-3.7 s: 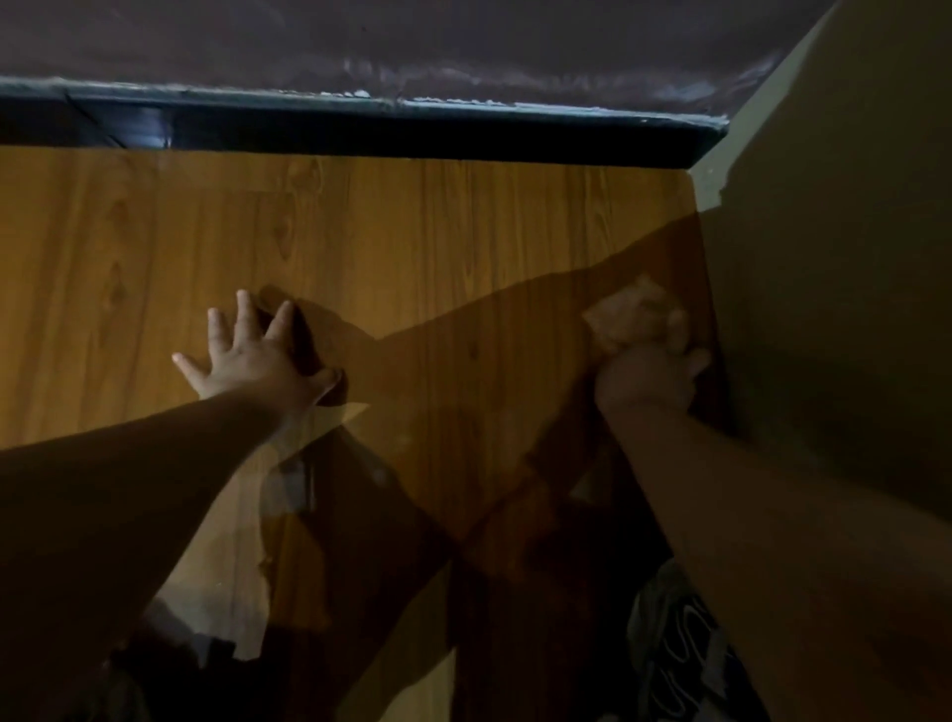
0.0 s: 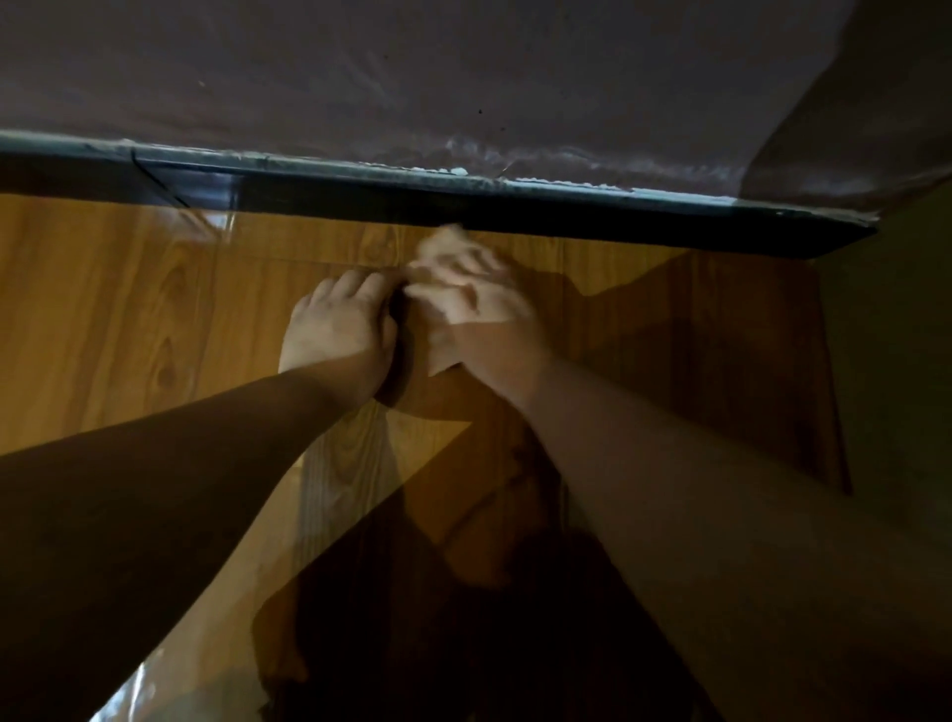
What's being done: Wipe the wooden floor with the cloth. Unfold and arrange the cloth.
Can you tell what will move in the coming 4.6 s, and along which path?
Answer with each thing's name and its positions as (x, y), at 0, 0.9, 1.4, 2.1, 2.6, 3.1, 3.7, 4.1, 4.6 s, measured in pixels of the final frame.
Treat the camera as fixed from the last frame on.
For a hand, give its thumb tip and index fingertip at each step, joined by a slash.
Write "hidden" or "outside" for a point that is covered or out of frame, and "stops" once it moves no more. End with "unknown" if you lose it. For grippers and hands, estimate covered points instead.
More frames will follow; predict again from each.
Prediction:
beige cleaning cloth: (451, 268) (583, 393) (611, 371) (429, 406) (471, 581) (353, 540) (325, 588) (13, 570) (154, 617)
left hand: (390, 303)/(393, 257) (606, 458)/(640, 414) (632, 436)/(660, 373) (453, 475)/(466, 411) (463, 645)/(498, 564) (407, 611)/(406, 533) (352, 691)/(363, 618) (85, 580)/(41, 546) (180, 654)/(145, 576)
right hand: (452, 294)/(442, 274) (703, 342)/(704, 293) (713, 350)/(709, 299) (648, 400)/(650, 346) (604, 502)/(607, 443) (583, 545)/(597, 482) (567, 562)/(587, 497) (541, 572)/(566, 508) (376, 627)/(386, 576)

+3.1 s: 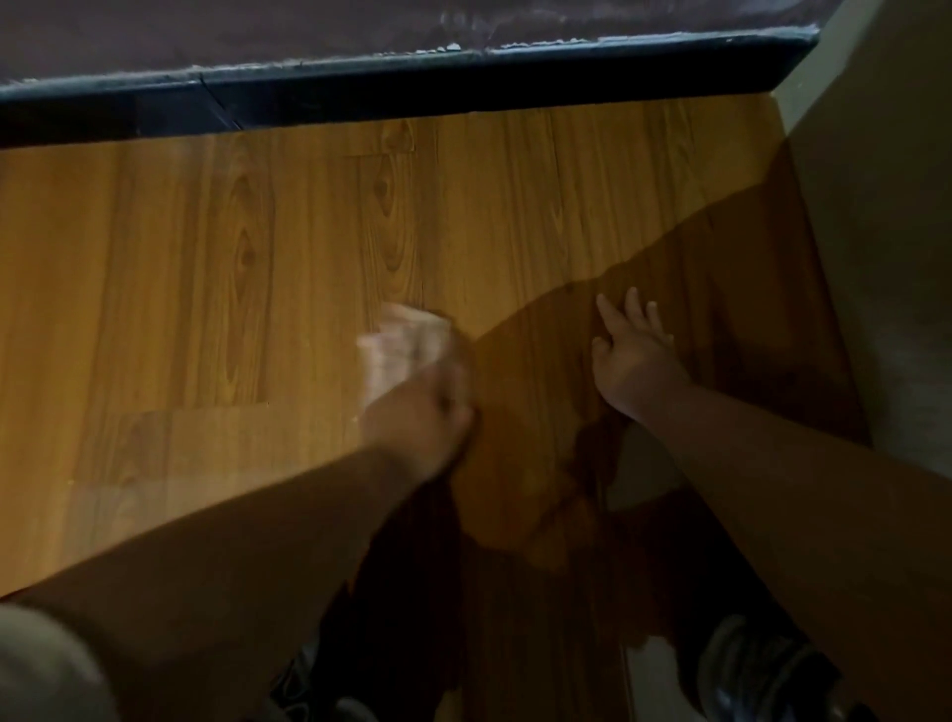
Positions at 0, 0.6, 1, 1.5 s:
beige cleaning cloth: (414, 345) (397, 398) (170, 400) (275, 424)
left hand: (463, 394)/(454, 342) (430, 469)/(430, 423) (220, 406)/(183, 389) (298, 446)/(263, 399)
right hand: (597, 333)/(603, 289) (586, 348)/(596, 301) (566, 358)/(581, 315) (442, 370)/(443, 356)

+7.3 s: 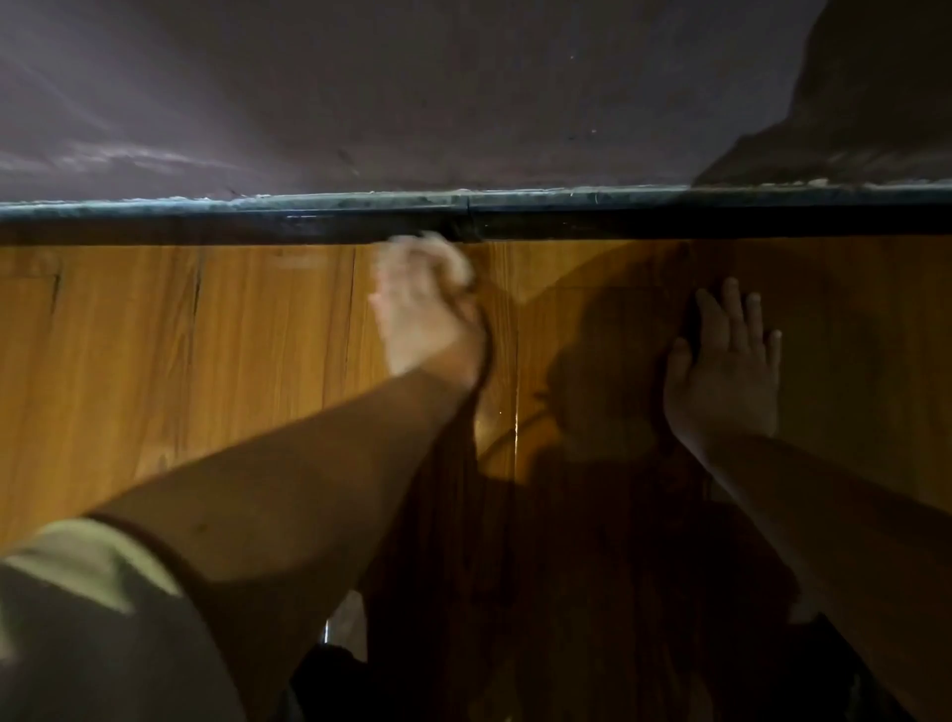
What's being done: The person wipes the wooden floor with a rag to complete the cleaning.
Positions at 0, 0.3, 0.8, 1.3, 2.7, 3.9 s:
beige cleaning cloth: (431, 268) (421, 273) (644, 367) (738, 418) (736, 263) (365, 575)
left hand: (444, 293)/(424, 252) (436, 309)/(434, 254) (646, 400)/(654, 340) (437, 351)/(404, 275) (397, 324)/(383, 276) (332, 572)/(354, 586)
right hand: (682, 338)/(707, 293) (681, 325)/(695, 283) (731, 312)/(751, 281) (716, 464)/(732, 410) (710, 283)/(752, 249) (380, 588)/(351, 560)

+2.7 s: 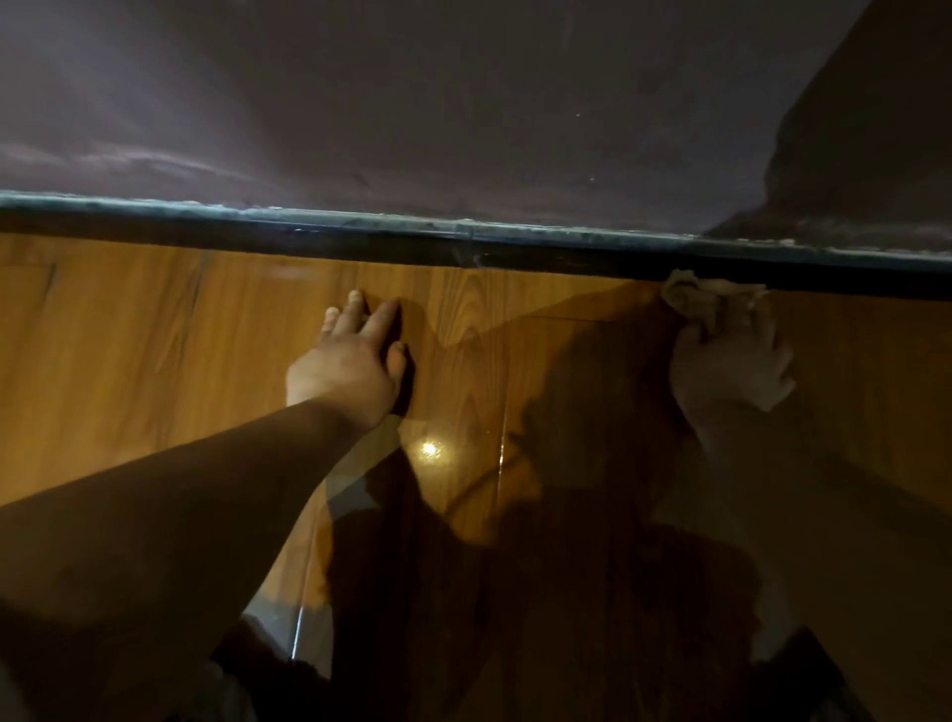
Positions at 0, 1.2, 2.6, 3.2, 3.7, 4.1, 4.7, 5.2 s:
beige cleaning cloth: (720, 310) (356, 576) (192, 332) (163, 260) (147, 364) (116, 572) (151, 417) (140, 602)
left hand: (400, 339)/(390, 292) (323, 572)/(343, 588) (111, 532)/(26, 514) (52, 563)/outside (48, 577)/outside (37, 573)/outside (38, 655)/outside (23, 653)/outside
right hand: (696, 326)/(735, 298) (370, 591)/(344, 561) (208, 373)/(174, 362) (191, 298)/(160, 272) (184, 394)/(134, 388) (126, 550)/(104, 571) (195, 449)/(139, 427) (131, 639)/(153, 595)

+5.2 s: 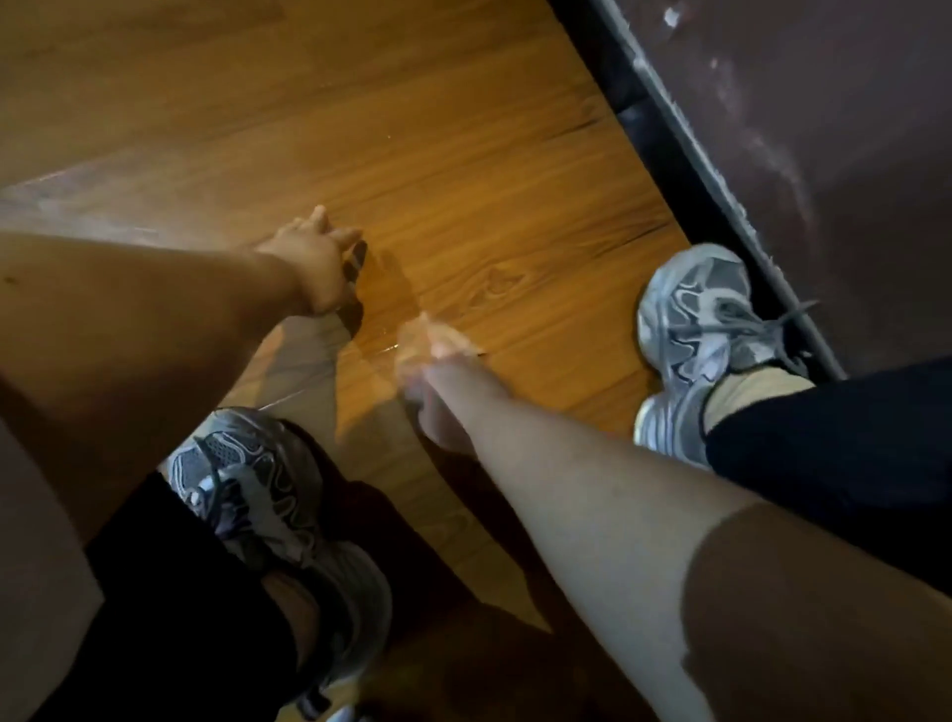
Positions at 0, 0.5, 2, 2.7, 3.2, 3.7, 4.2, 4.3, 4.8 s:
beige cleaning cloth: (433, 348) (608, 205) (399, 256) (394, 134) (339, 142) (369, 60) (350, 44) (301, 100) (370, 61)
left hand: (358, 295)/(352, 227) (289, 266)/(260, 228) (310, 211)/(293, 178) (317, 239)/(261, 162) (326, 196)/(275, 146) (299, 180)/(242, 116) (294, 174)/(234, 109) stops
right hand: (420, 364)/(430, 349) (564, 245)/(582, 212) (402, 283)/(359, 284) (412, 162)/(377, 153) (359, 163)/(337, 168) (394, 110)/(372, 97) (359, 95)/(334, 61) (321, 129)/(284, 116) (392, 117)/(363, 88)

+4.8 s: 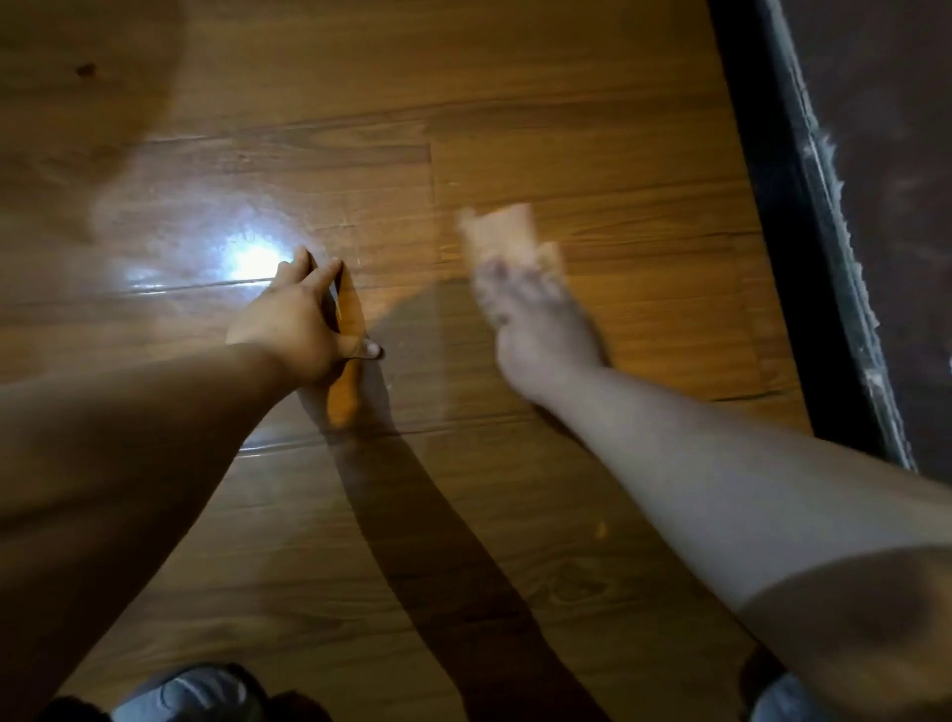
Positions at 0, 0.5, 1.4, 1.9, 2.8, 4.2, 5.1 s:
beige cleaning cloth: (509, 250) (578, 241) (516, 428) (720, 422) (539, 402) (211, 503) (183, 517)
left hand: (379, 353)/(335, 258) (333, 340)/(318, 279) (306, 437)/(296, 368) (373, 434)/(369, 365) (354, 361)/(365, 351) (279, 521)/(236, 471) (233, 560)/(210, 494)
right hand: (511, 321)/(490, 272) (556, 308)/(561, 260) (529, 478)/(493, 436) (651, 471)/(698, 414) (495, 474)/(507, 401) (537, 559)/(502, 479) (447, 542)/(439, 461)

